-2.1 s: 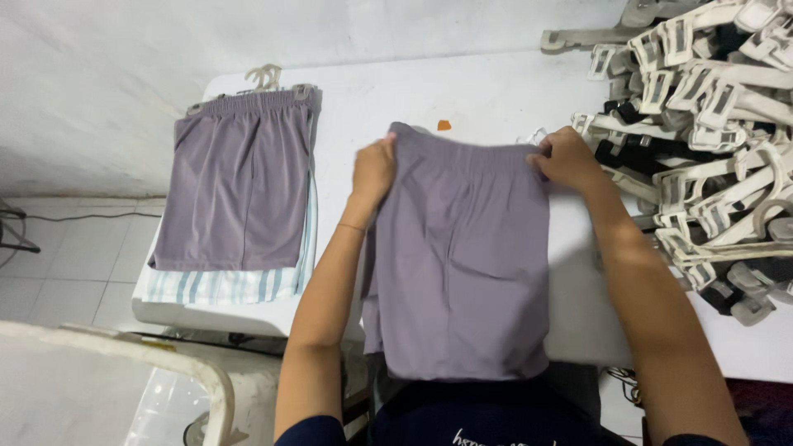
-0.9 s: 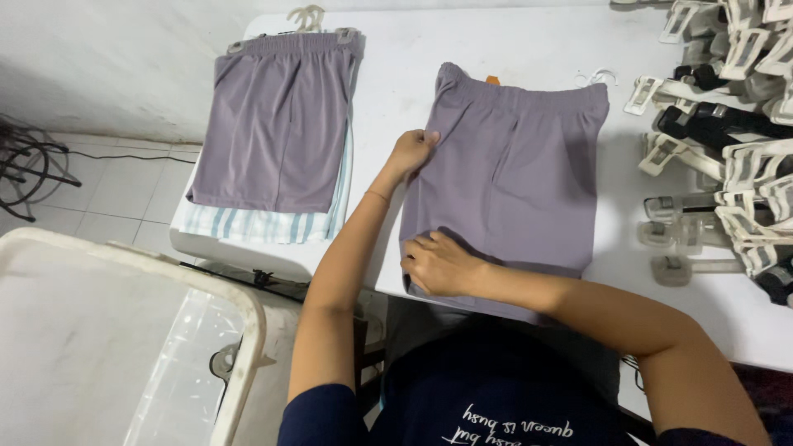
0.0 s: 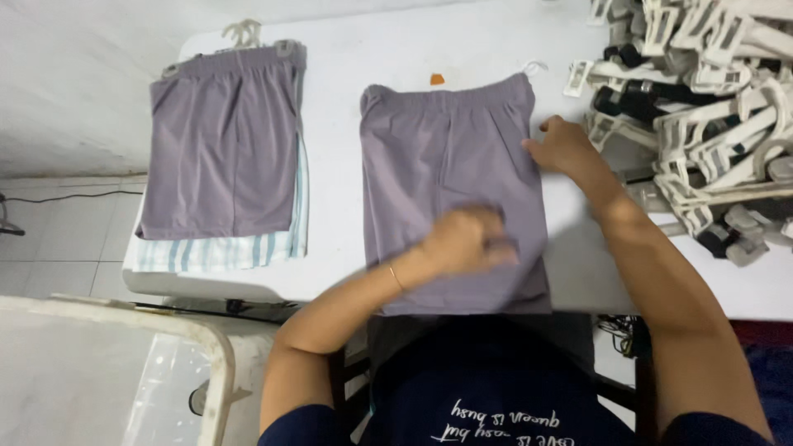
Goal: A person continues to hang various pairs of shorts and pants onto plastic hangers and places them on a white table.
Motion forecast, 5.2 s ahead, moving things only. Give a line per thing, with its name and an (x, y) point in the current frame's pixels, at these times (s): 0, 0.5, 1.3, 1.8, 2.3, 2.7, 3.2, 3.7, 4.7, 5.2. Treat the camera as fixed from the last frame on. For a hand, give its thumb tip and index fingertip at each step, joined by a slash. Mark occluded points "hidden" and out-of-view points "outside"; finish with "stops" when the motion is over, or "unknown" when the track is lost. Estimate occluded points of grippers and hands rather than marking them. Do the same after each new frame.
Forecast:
purple shorts: (454, 198) (453, 204) (468, 212) (481, 207) (476, 207) (479, 207) (496, 200) (486, 199) (469, 201) (478, 202)
left hand: (502, 252)/(494, 237) (494, 272)/(494, 279) (556, 104)/(525, 82) (508, 64)/(491, 58) (470, 124)/(453, 112) (550, 115)/(519, 78) (538, 113)/(508, 77) (403, 140)/(391, 139) (396, 121)/(378, 114) (521, 89)/(500, 68)
right hand: (526, 151)/(544, 144) (518, 141)/(519, 149) (527, 203)/(533, 207) (550, 237)/(543, 240) (549, 214)/(549, 208) (544, 212)/(545, 216) (555, 214)/(564, 203) (561, 309)/(573, 298) (503, 290)/(482, 258) (550, 310)/(551, 301)

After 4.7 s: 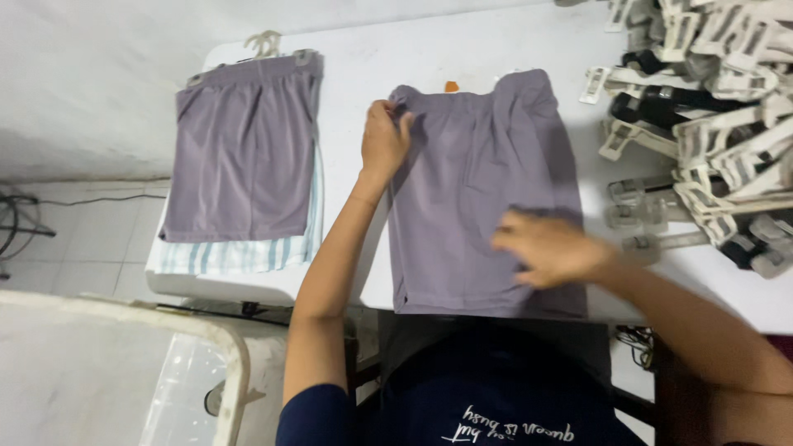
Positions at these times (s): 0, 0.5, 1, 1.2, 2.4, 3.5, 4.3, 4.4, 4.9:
purple shorts: (483, 202) (493, 204) (504, 198) (508, 202) (487, 207) (505, 205) stops
left hand: (412, 123)/(394, 116) (539, 91)/(517, 70) (558, 82)/(541, 91) (560, 79)/(537, 87) (399, 256)/(386, 254) (465, 159)/(450, 134) (515, 315)/(514, 261) (520, 343)/(536, 298) (554, 298)/(565, 252)
right hand: (517, 293)/(495, 260) (565, 314)/(566, 305) (545, 300)/(545, 293) (575, 338)/(555, 333) (491, 191)/(527, 163) (509, 165)/(522, 137) (553, 326)/(532, 276) (563, 346)/(537, 302) (579, 326)/(582, 328)

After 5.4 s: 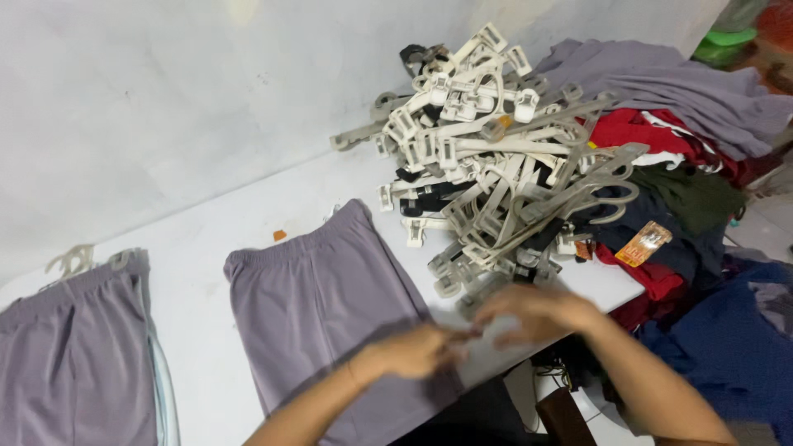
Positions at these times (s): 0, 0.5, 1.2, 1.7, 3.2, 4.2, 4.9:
purple shorts: (335, 320) (335, 320) (335, 320) (335, 320) (288, 359) (277, 347) (287, 350)
white plastic clip hanger: (483, 89) (494, 94) (517, 57) (468, 95) (316, 260) (273, 232) (285, 241)
left hand: (471, 363)/(486, 336) (521, 210)/(510, 162) (477, 95)/(450, 74) (421, 120)/(415, 109) (242, 294)/(240, 282) (246, 288)/(242, 282) (239, 285)/(236, 282)
right hand: (496, 349)/(477, 336) (522, 114)/(530, 92) (548, 97)/(554, 88) (523, 114)/(528, 103) (271, 290)/(269, 275) (241, 271)/(240, 264) (247, 282)/(242, 269)

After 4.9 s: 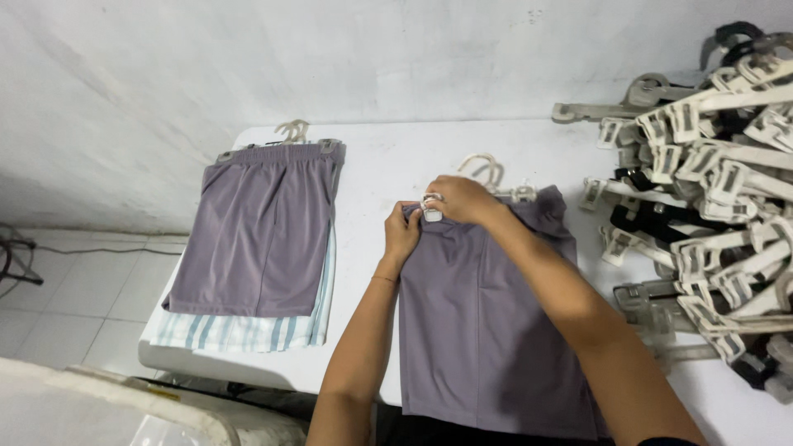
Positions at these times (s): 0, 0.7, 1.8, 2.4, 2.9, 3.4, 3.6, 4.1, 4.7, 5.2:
purple shorts: (489, 310) (508, 318) (555, 335) (550, 333) (557, 336) (548, 337) stops
left hand: (419, 214)/(418, 210) (420, 216)/(421, 208) (538, 208)/(530, 198) (521, 190)/(522, 189) (517, 179)/(518, 179) (517, 175)/(518, 174) (517, 175)/(518, 172) (515, 175)/(515, 173) (522, 180)/(524, 177) (527, 196)/(530, 191)
right hand: (431, 216)/(431, 202) (525, 219)/(547, 216) (528, 231)/(533, 214) (522, 232)/(534, 221) (523, 228)/(539, 228) (525, 230)/(519, 215) (532, 234)/(523, 234) (524, 233)/(531, 228) (516, 237)/(524, 222) (523, 230)/(530, 218)

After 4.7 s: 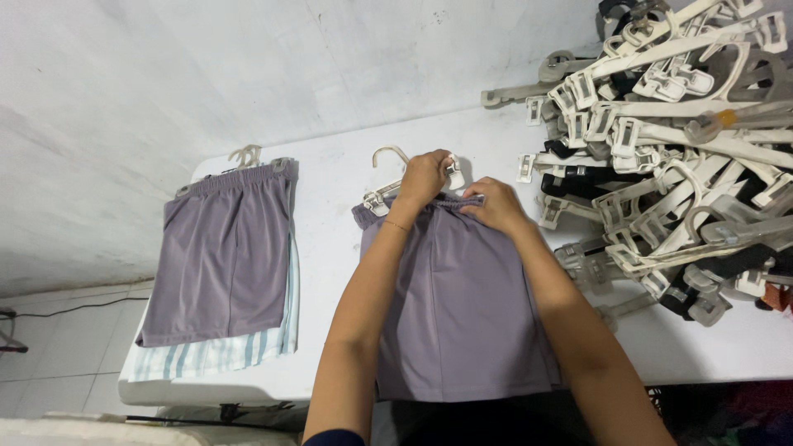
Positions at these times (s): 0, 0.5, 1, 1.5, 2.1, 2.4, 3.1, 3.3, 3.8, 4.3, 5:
purple shorts: (454, 297) (454, 297) (453, 297) (450, 297) (455, 299) (457, 302) (453, 272) (440, 260) (442, 258) (367, 255) (245, 252)
white plastic clip hanger: (410, 181) (415, 185) (417, 190) (419, 192) (428, 198) (429, 203) (423, 160) (421, 144) (426, 141) (382, 129) (241, 153)
left hand: (452, 165)/(455, 163) (460, 179)/(463, 174) (466, 193)/(467, 187) (374, 203)/(346, 193) (384, 215)/(376, 201) (393, 230)/(387, 213) (386, 294)/(364, 279) (379, 303)/(373, 294) (384, 356)/(361, 317) (290, 396)/(288, 361) (158, 350)/(151, 336)
right hand: (458, 219)/(462, 203) (464, 211)/(470, 200) (475, 204)/(481, 191) (464, 209)/(464, 195) (469, 210)/(469, 193) (470, 211)/(470, 196) (472, 179)/(469, 163) (469, 164)/(469, 151) (477, 164)/(476, 151) (431, 154)/(433, 142) (273, 163)/(273, 150)

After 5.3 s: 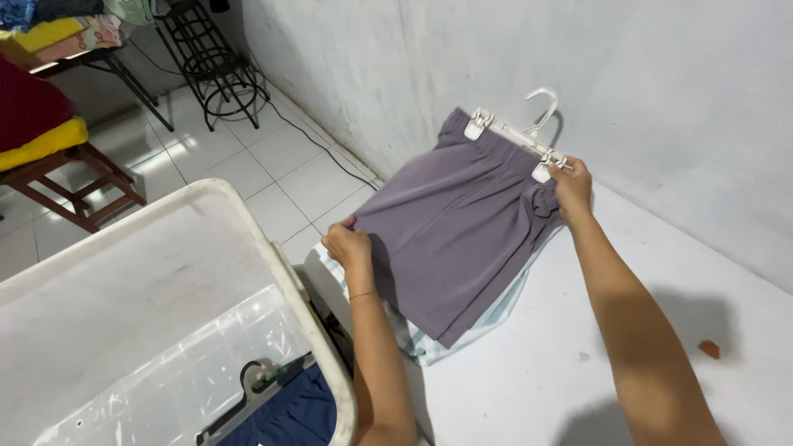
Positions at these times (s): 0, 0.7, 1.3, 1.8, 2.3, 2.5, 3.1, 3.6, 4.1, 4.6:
white plastic clip hanger: (518, 136) (510, 147) (520, 157) (520, 157) hidden hidden hidden hidden hidden hidden
left hand: (353, 241)/(357, 229) (457, 309)/(461, 308) (477, 326)/(460, 295) (566, 387)/(557, 362) outside outside outside outside outside unknown
right hand: (551, 167)/(563, 159) (550, 187)/(567, 176) (481, 197)/(498, 180) (450, 359)/(440, 334) outside outside outside unknown

